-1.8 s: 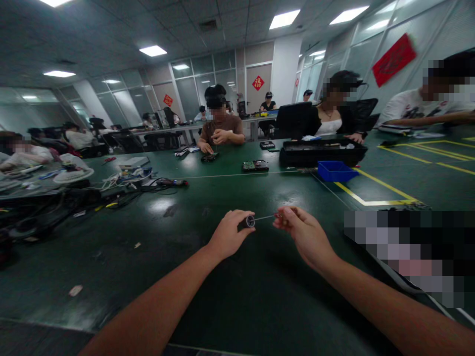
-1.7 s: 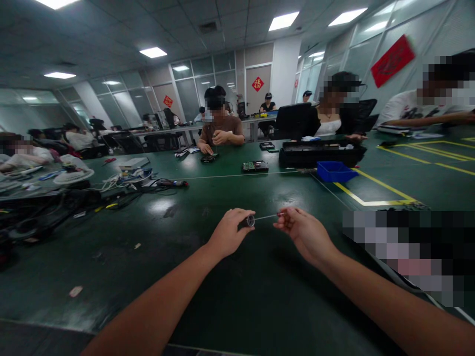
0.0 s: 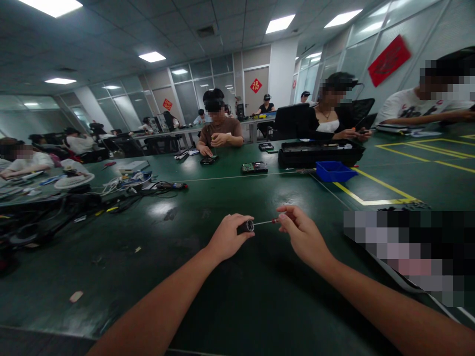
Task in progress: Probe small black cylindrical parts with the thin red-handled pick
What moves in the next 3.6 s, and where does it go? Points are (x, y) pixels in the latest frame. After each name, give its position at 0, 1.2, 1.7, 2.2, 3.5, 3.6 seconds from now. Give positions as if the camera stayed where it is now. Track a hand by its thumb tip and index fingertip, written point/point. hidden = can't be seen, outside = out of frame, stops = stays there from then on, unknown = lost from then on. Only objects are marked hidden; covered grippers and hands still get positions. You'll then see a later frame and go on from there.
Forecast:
right hand: (279, 213)/(274, 211) (276, 216)/(272, 217) (284, 205)/(282, 211) (281, 210)/(277, 214) stops

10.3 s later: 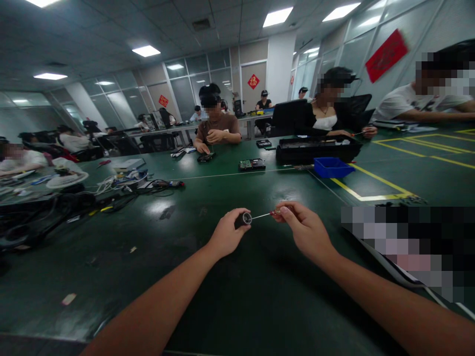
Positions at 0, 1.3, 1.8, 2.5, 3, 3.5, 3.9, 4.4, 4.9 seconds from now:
right hand: (279, 207)/(274, 208) (275, 213)/(270, 218) (278, 212)/(269, 214) (285, 202)/(280, 207) (278, 208)/(276, 214) (278, 210)/(271, 208) (277, 210)/(270, 211) (277, 209)/(276, 208) (282, 203)/(279, 208)

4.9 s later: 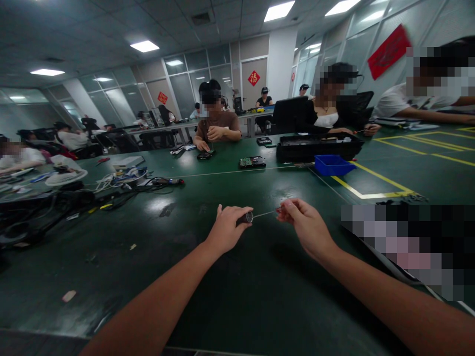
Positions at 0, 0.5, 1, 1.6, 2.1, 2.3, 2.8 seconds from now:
left hand: (248, 223)/(254, 210) (245, 221)/(255, 211) (247, 222)/(253, 210) (247, 223)/(254, 211) (245, 223)/(250, 210) (244, 219)/(246, 206) (248, 217)/(244, 213)

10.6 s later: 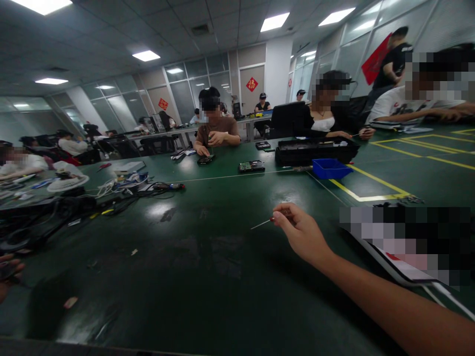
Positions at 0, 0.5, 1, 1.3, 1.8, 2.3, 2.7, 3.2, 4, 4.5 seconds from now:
thin red-handled pick: (272, 220) (272, 219) (269, 220) (270, 229) (271, 218) (272, 219) (274, 220) (272, 214) (274, 217) (274, 218)
small black cylindrical part: hidden hidden (160, 213) (230, 221) (246, 225) stops
right hand: (274, 213)/(271, 213) (274, 213)/(271, 214) (273, 216)/(269, 214) (270, 218)/(272, 226) (278, 212)/(274, 211) (274, 214)/(274, 217) (278, 212)/(272, 215) (279, 207)/(276, 209) (279, 209)/(276, 214) (277, 211)/(274, 214)

